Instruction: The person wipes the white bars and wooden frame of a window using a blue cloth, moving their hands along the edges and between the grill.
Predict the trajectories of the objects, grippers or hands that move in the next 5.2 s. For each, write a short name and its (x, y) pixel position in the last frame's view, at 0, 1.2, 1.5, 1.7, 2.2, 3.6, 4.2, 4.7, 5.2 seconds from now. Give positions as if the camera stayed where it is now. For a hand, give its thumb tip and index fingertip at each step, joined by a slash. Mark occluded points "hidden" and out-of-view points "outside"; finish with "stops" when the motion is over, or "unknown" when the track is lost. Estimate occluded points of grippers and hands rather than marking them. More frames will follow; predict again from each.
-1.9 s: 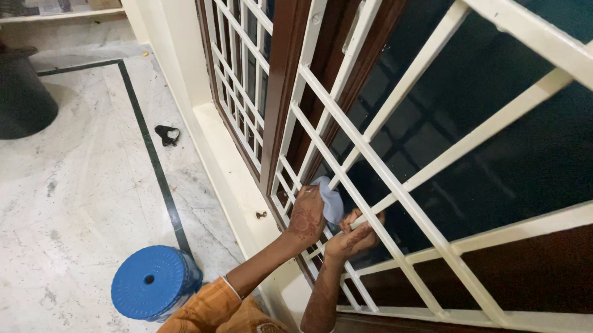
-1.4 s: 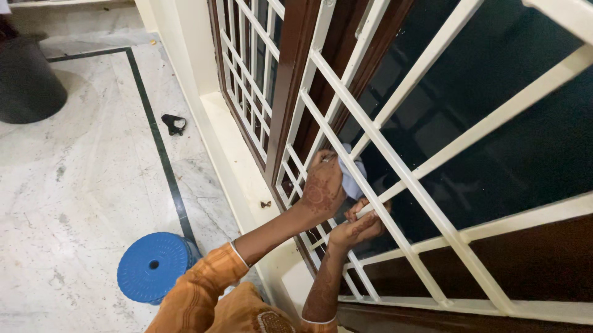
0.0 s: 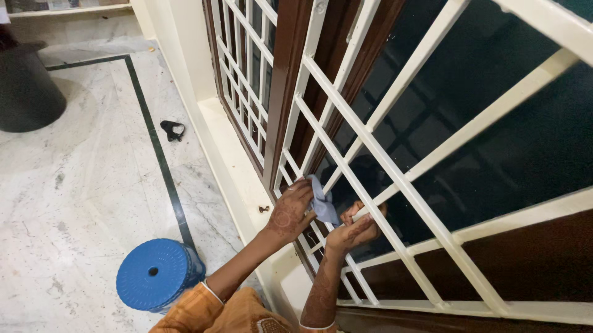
light blue cloth: (321, 201) (327, 201) (327, 202) (326, 201) (330, 198) (330, 199) (310, 203) (299, 194) (309, 187)
left hand: (315, 214)/(314, 189) (328, 203)/(318, 190) (328, 203)/(317, 192) (327, 204)/(317, 190) (325, 200)/(325, 183) (325, 207)/(327, 188) (296, 212)/(307, 197) (286, 206)/(281, 174) (312, 203)/(318, 182)

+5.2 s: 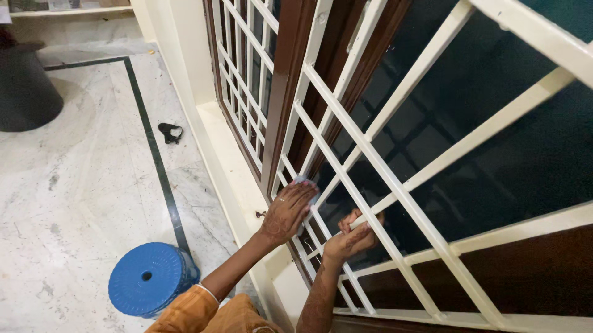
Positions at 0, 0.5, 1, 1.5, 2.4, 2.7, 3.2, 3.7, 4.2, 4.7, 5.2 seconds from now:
light blue cloth: (308, 190) (312, 195) (312, 200) (307, 192) (281, 186) (290, 207) (320, 168) (322, 177) (315, 187) (332, 170) (320, 186)
left hand: (310, 206)/(317, 185) (292, 203)/(308, 189) (305, 238)/(321, 231) (292, 217)/(305, 204) (281, 212)/(295, 180) (276, 199)/(283, 184) (317, 166)/(308, 145) (322, 157)/(322, 145) (314, 181)/(306, 171) (326, 158)/(322, 144) (316, 179)/(312, 168)
right hand: (371, 225)/(371, 202) (371, 224)/(363, 203) (370, 223)/(369, 201) (371, 226)/(369, 202) (371, 224)/(362, 210) (360, 221)/(367, 217) (357, 216)/(355, 211) (356, 218)/(355, 213) (360, 217)/(357, 214) stops

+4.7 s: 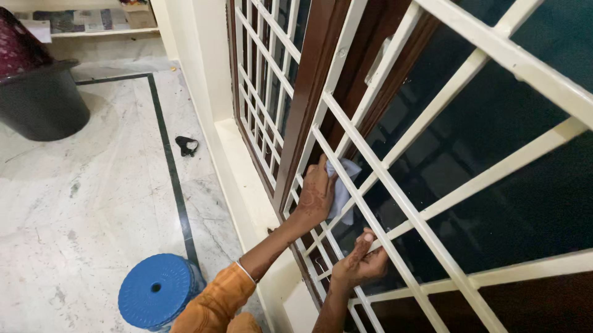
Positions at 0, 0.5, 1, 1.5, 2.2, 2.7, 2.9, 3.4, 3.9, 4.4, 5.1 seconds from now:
light blue cloth: (342, 185) (329, 200) (317, 212) (265, 229) (295, 135) (295, 126) (298, 130) (298, 155) (303, 168) (303, 168) (311, 163)
left hand: (336, 173)/(332, 160) (326, 194)/(322, 182) (308, 213)/(312, 193) (251, 209)/(253, 212) (305, 151)/(292, 120) (302, 134)/(284, 102) (306, 137)/(283, 102) (317, 165)/(289, 133) (326, 177)/(287, 130) (329, 169)/(289, 128) (332, 158)/(294, 116)
right hand: (369, 235)/(367, 231) (370, 235)/(367, 232) (378, 239)/(376, 237) (409, 246)/(404, 248) (397, 234)/(402, 232) (315, 245)/(319, 242) (337, 242)/(350, 239) (349, 223)/(358, 225) stops

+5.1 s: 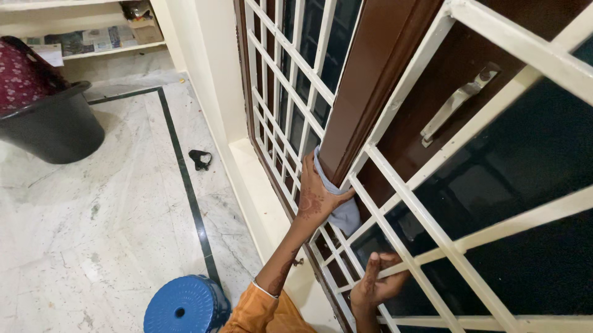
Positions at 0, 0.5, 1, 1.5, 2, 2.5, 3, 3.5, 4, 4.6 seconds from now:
light blue cloth: (337, 194) (327, 201) (321, 198) (331, 182) (332, 180) (320, 199) (326, 209) (324, 200) (342, 181) (339, 185)
left hand: (358, 190)/(320, 147) (353, 203)/(311, 165) (314, 198)/(307, 165) (305, 166)/(318, 149) (325, 174)/(315, 145) (313, 192)/(303, 167) (321, 207)/(294, 170) (343, 204)/(307, 176) (369, 179)/(315, 133) (358, 183)/(323, 143)
right hand: (375, 254)/(383, 256) (357, 265)/(382, 267) (307, 235)/(337, 210) (311, 199)/(347, 184) (299, 210)/(334, 187) (311, 227)/(325, 200) (354, 244)/(353, 236) (359, 229)/(350, 222) (355, 229)/(352, 224) (345, 226)/(352, 221)

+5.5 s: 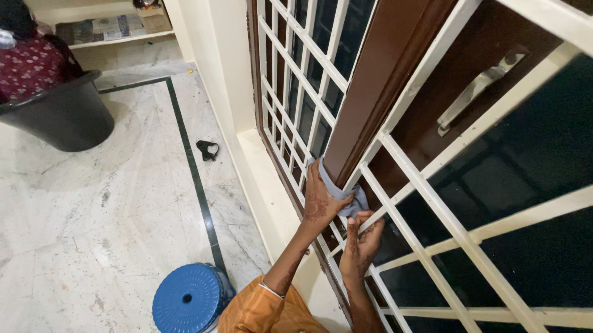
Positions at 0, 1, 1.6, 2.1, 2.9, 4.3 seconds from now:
light blue cloth: (341, 193) (354, 171) (345, 184) (344, 185) (336, 196) (326, 212)
left hand: (357, 192)/(329, 158) (378, 166)/(341, 127) (361, 185)/(330, 146) (362, 186)/(329, 146) (355, 198)/(327, 160) (337, 224)/(331, 208)

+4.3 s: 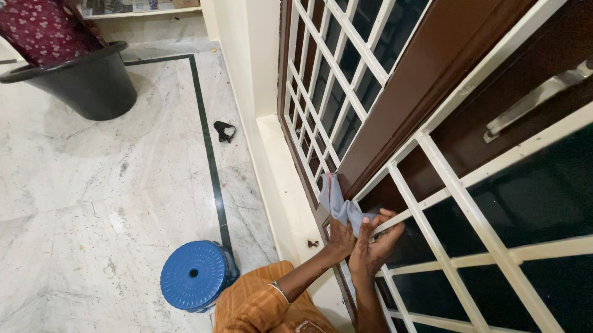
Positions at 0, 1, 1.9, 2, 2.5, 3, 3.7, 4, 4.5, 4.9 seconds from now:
light blue cloth: (341, 205) (328, 220) (332, 210) (332, 209) (335, 203) (341, 204) (340, 211) (335, 222) (331, 225) (338, 212)
left hand: (351, 218)/(346, 201) (340, 219)/(326, 204) unknown

